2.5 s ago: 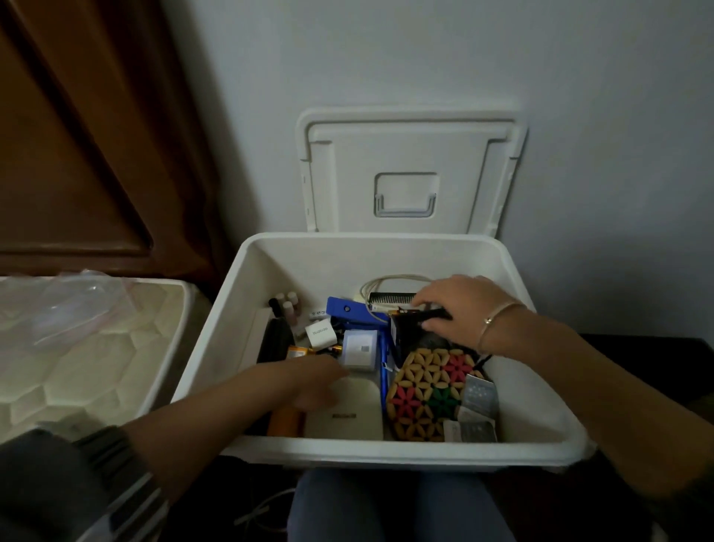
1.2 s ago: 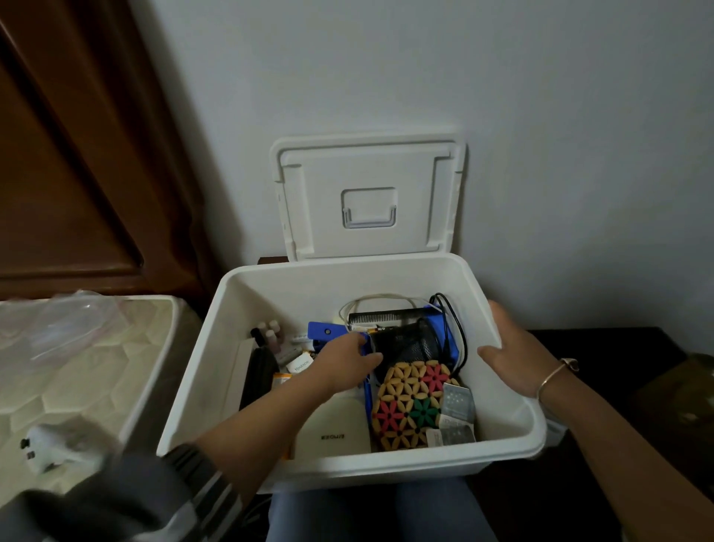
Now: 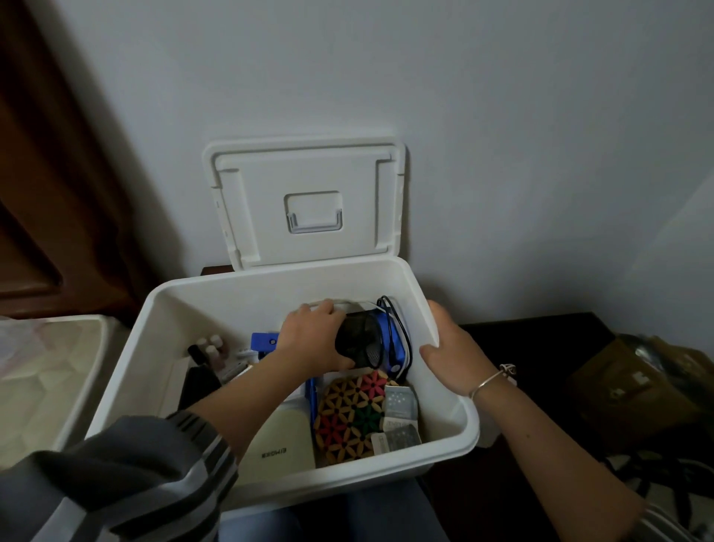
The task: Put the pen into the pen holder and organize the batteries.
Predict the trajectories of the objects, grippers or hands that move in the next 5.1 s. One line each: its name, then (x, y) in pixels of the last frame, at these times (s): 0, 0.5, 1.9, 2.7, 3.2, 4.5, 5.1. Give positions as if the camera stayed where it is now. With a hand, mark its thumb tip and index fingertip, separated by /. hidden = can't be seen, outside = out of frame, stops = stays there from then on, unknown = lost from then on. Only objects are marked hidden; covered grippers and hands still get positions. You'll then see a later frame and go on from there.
black mesh pen holder: (357, 339) (275, 293) (230, 302) (274, 321) (279, 321) (244, 302) (243, 305)
blue ballpoint pen: (312, 397) (312, 397) (323, 397) (332, 240) (290, 304) (250, 280) (249, 285)
blue ballpoint pen: hidden hidden hidden hidden hidden (324, 371) (299, 329)
left hand: (355, 356)/(345, 315) (266, 300)/(277, 291) (248, 297)/(226, 289) (292, 337)/(264, 304) (295, 341)/(267, 305) (264, 312)/(230, 290) (265, 315)/(234, 295)
right hand: (424, 343)/(411, 303) (350, 292)/(369, 250) (302, 385)/(317, 381) (309, 243)/(317, 232) (288, 282)/(292, 294) (327, 360)/(320, 359) (300, 330)/(301, 318)

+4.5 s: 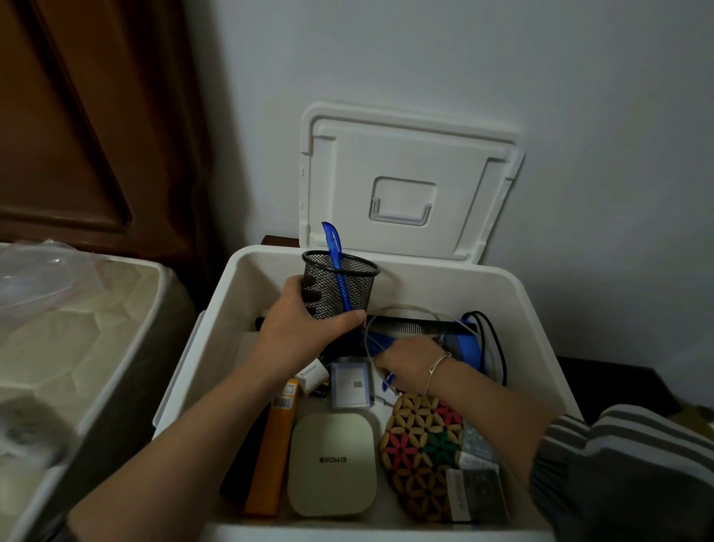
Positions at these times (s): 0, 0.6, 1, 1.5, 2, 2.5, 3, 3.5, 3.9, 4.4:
black mesh pen holder: (338, 293) (336, 296) (330, 326) (343, 297) (275, 252) (272, 252) (273, 256) (274, 255) (275, 255) (262, 245)
blue ballpoint pen: (337, 266) (338, 268) (326, 292) (373, 264) (254, 222) (235, 221) (237, 224) (239, 224) (242, 224) (224, 217)
blue ballpoint pen: (388, 380) (382, 332) (431, 251) (376, 272) (244, 226) (240, 228) (244, 230) (245, 229) (246, 229) (226, 224)
bunch of small batteries: hidden hidden hidden hidden hidden (312, 361) (308, 360) (300, 348) (305, 348) (311, 349)
left hand: (364, 311)/(322, 275) (362, 313)/(324, 280) (353, 342)/(313, 311) (363, 329)/(337, 283) (305, 260)/(269, 234) (302, 254)/(264, 233) (305, 255)/(266, 237) (305, 254)/(265, 235) (307, 255)/(265, 236) (290, 240)/(257, 231)
right hand: (393, 369)/(385, 364) (384, 334)/(385, 320) (464, 242)/(463, 234) (419, 255)/(414, 244) (307, 377)/(307, 341) (319, 377)/(335, 363) (304, 393)/(297, 350) (296, 362)/(297, 334) (301, 367)/(297, 337) (314, 357)/(301, 341)

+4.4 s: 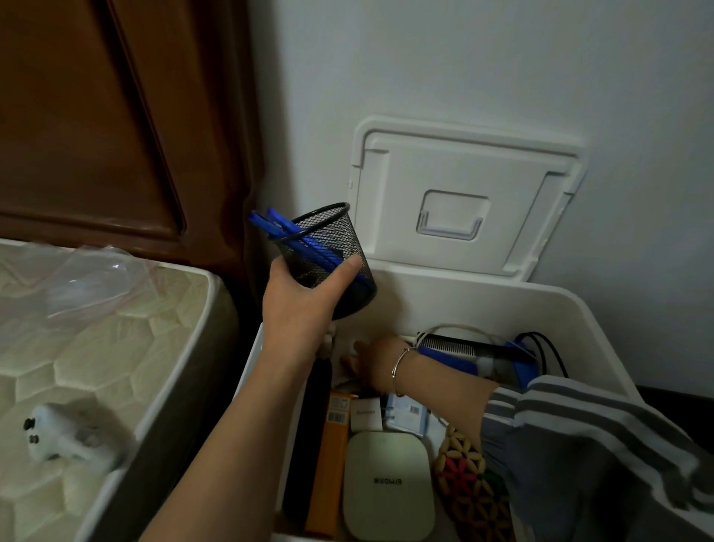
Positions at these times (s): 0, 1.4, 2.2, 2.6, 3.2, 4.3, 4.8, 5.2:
black mesh pen holder: (326, 262) (325, 257) (326, 256) (326, 256) (322, 253) (319, 248) (350, 269) (382, 332)
blue ballpoint pen: (305, 238) (305, 237) (305, 237) (308, 236) (303, 236) (299, 235) (323, 231) (373, 295)
blue ballpoint pen: (292, 240) (290, 241) (290, 240) (293, 239) (288, 239) (283, 239) (313, 239) (361, 300)
bunch of small batteries: (355, 363) (397, 350) (379, 338) (370, 351) (357, 368) (355, 365) (462, 314) (505, 280)
left hand: (357, 258)/(319, 247) (352, 250)/(314, 240) (351, 249)/(318, 244) (352, 250)/(321, 244) (345, 242)/(314, 237) (341, 239)/(316, 236) (380, 276)/(336, 245) (405, 353)/(366, 307)
right hand: (358, 372)/(345, 355) (374, 328)/(386, 333) (357, 356)/(364, 357) (360, 369)/(363, 362) (354, 381)/(363, 367) (355, 379)/(367, 372) (442, 313)/(461, 328) (487, 268)/(500, 287)

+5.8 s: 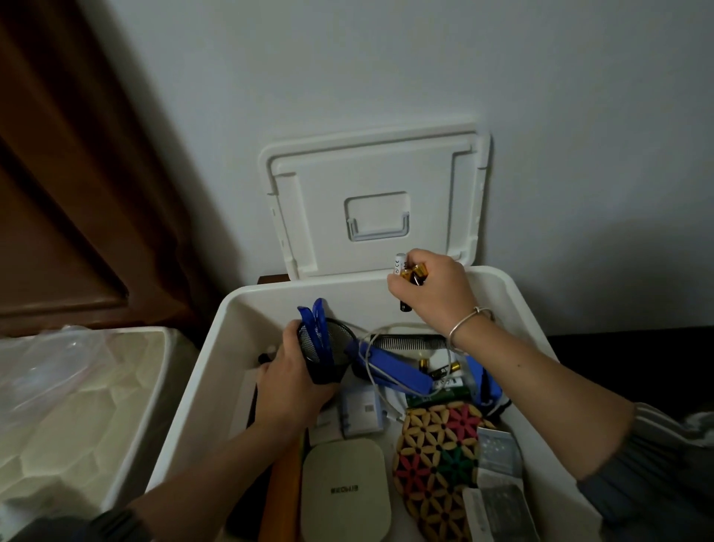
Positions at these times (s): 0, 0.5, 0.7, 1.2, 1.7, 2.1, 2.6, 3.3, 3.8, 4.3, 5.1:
black mesh pen holder: (327, 352) (321, 355) (316, 362) (312, 357) stops
blue ballpoint pen: (322, 327) (325, 328) (313, 334) (309, 333) stops
blue ballpoint pen: (311, 333) (311, 332) (298, 337) (291, 330) (288, 331) (292, 337) stops
bunch of small batteries: (408, 277) (407, 280) (407, 281) (411, 282) (414, 279) (422, 276) (436, 265) (449, 262) (420, 343) (421, 358) (432, 365)
white data cable: (376, 346) (376, 346) (376, 346) (376, 346) (376, 346) (387, 331) (405, 331) (400, 334) (381, 362) (378, 395) (364, 405)
black comb: (409, 342) (409, 342) (409, 342) (409, 342) (409, 342) (409, 342) (409, 342) (415, 394) (370, 419) (362, 416) (375, 435)
left hand: (342, 378)/(304, 318) (338, 367)/(290, 315) (329, 369)/(289, 330) (327, 360)/(275, 315) (331, 364)/(275, 322) (380, 367)/(379, 334) (375, 338)/(377, 327) (377, 321)/(397, 341) (333, 351)/(353, 369) (336, 396)/(348, 411) (335, 403)/(346, 418)
right hand: (391, 275)/(407, 285) (390, 278)/(404, 287) (391, 279)/(403, 286) (393, 278)/(405, 289) (399, 276)/(410, 290) (405, 272)/(408, 280) (423, 262)/(422, 262) (430, 250)/(436, 259) (410, 354)/(426, 348) (431, 371)/(435, 354) (393, 385)/(393, 391)

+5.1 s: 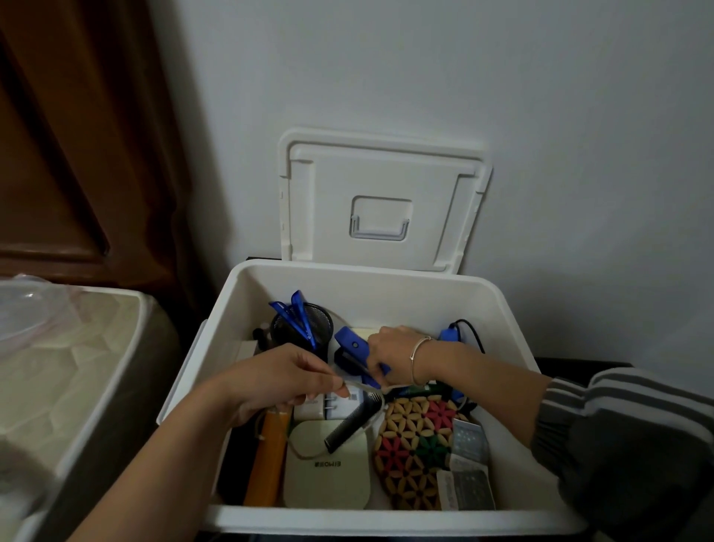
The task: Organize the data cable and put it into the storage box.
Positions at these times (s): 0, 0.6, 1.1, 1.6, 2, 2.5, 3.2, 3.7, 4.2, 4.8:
white data cable: (355, 389) (371, 369) (425, 307) (437, 315) (569, 319) (633, 259) (414, 327) (470, 443) (414, 373) (438, 403)
black comb: (355, 421) (403, 342) (401, 366) stops
left hand: (341, 380)/(349, 395) (344, 363)/(354, 374) (370, 282)/(388, 292) (323, 320)/(344, 326) (177, 377)/(198, 368) (487, 375)/(490, 389) (381, 280)/(394, 335) (459, 370)/(455, 394) (399, 313)/(397, 275) (407, 335)/(403, 344)
right hand: (380, 374)/(379, 381) (433, 334)/(432, 337) (438, 373)/(437, 374) (597, 276)/(586, 280) outside outside (595, 315)/(609, 273) (454, 383)/(449, 385) (418, 413)/(426, 405) (454, 389)/(444, 399)

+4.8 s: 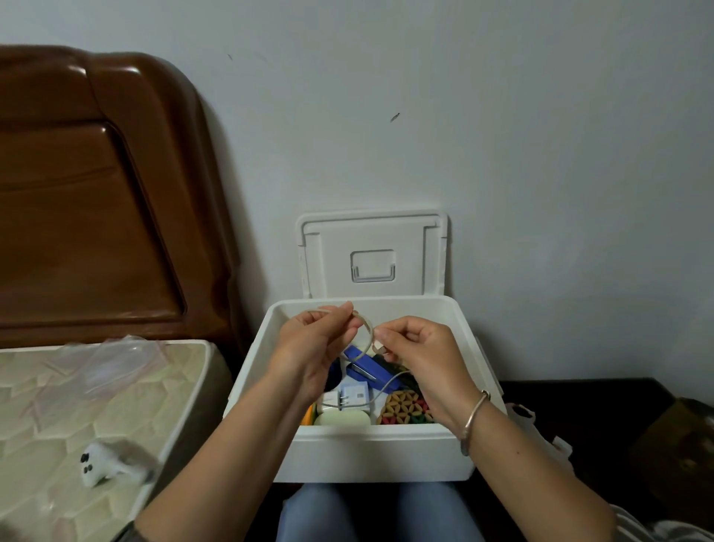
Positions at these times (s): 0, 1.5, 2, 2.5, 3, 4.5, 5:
white data cable: (367, 332) (361, 289) (353, 254) (372, 195) (303, 142) (427, 244) (351, 282)
left hand: (352, 304)/(354, 312) (330, 360)/(339, 354) (280, 223)/(285, 245) (357, 191)/(365, 190) (276, 121)/(279, 119) (355, 298)/(345, 323) (302, 255)/(310, 279)
right hand: (378, 328)/(374, 334) (415, 287)/(409, 284) (462, 255)/(450, 269) (398, 262)/(386, 242) (408, 280)/(393, 277) (536, 196)/(529, 198) (502, 283)/(555, 276)

